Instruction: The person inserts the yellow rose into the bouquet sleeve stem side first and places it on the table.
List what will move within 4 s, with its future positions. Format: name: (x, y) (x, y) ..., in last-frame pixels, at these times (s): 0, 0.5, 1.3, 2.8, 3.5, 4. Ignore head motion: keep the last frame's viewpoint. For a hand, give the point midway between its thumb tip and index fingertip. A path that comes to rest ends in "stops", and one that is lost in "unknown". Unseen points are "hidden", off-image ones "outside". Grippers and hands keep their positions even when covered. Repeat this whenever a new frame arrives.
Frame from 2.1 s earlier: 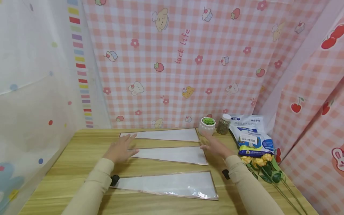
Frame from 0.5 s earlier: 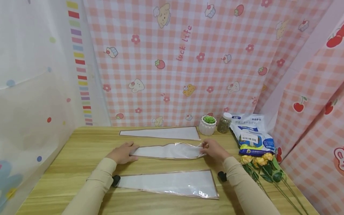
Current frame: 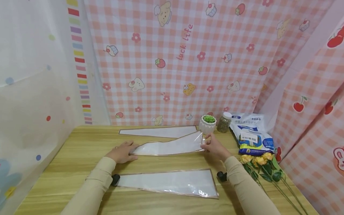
clear tapered bouquet sleeve: (168, 148) (169, 149) (169, 151) (152, 150) (150, 152) (148, 154)
right hand: (200, 141) (199, 143) (196, 144) (191, 142) (191, 142) (193, 145)

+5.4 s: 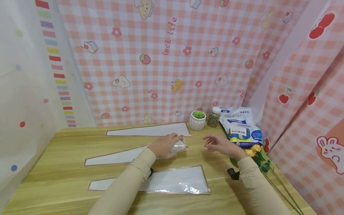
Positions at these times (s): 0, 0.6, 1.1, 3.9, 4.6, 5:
yellow rose with leafy stem: (264, 157) (264, 157) (264, 157) (267, 151) (264, 139) (269, 129)
right hand: (202, 141) (230, 141) (256, 147) (265, 151) (260, 138) (264, 128)

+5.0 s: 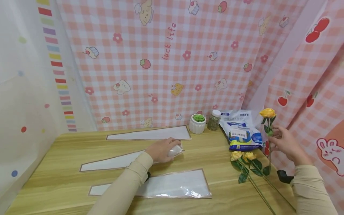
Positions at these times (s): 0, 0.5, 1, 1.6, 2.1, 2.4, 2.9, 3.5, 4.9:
yellow rose with leafy stem: (269, 131) (276, 125) (275, 121) (270, 118) (262, 119) (253, 119) (239, 117) (226, 118) (212, 127)
right hand: (264, 131) (269, 124) (269, 120) (264, 117) (256, 118) (248, 118) (234, 117) (222, 118) (206, 127)

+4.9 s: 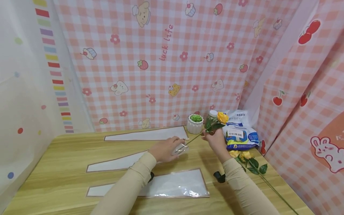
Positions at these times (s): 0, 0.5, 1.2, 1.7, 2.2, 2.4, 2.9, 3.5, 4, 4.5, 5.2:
yellow rose with leafy stem: (210, 127) (206, 131) (202, 134) (200, 135) (197, 136) (195, 136) (194, 138) (195, 140) (195, 141) (193, 139) (189, 140)
left hand: (181, 147) (179, 146) (180, 145) (180, 146) (181, 146) (181, 146) (179, 142) (179, 140) (178, 139) stops
right hand: (204, 127) (198, 131) (197, 135) (195, 136) (191, 137) (189, 138) (190, 140) (193, 142) (199, 143) (206, 131) (204, 133)

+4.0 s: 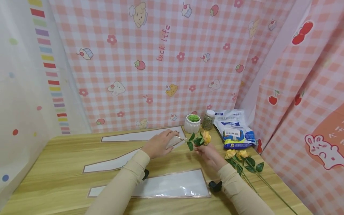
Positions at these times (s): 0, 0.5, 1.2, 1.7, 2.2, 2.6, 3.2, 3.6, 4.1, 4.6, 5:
yellow rose with leafy stem: (192, 141) (190, 139) (187, 140) (187, 140) (185, 140) (183, 139) (180, 141) (176, 142) (174, 142) stops
right hand: (196, 142) (203, 131) (202, 133) (201, 131) (199, 131) (198, 132) (194, 133) (190, 134) (188, 136) (185, 137) (183, 137)

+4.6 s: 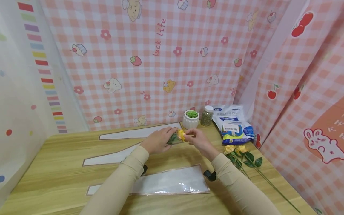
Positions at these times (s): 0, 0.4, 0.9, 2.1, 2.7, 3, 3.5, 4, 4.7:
clear tapered bouquet sleeve: (130, 151) (131, 149) (131, 149) (130, 148) (144, 145) (143, 145) (144, 148) (144, 149) (141, 148)
clear tapered bouquet sleeve: (142, 133) (142, 133) (142, 133) (142, 133) (142, 133) (142, 133) (142, 132) (142, 135) (135, 113)
yellow rose with leafy stem: (171, 139) (171, 140) (170, 141) (163, 142) (162, 142) (162, 143) (164, 145) (164, 146) (161, 144)
left hand: (174, 136) (174, 135) (174, 135) (166, 137) (147, 141) (144, 143) (132, 136) (130, 138) (122, 116)
right hand: (183, 133) (181, 134) (180, 133) (176, 135) (182, 137) (183, 137) (183, 138) (183, 139) (180, 137)

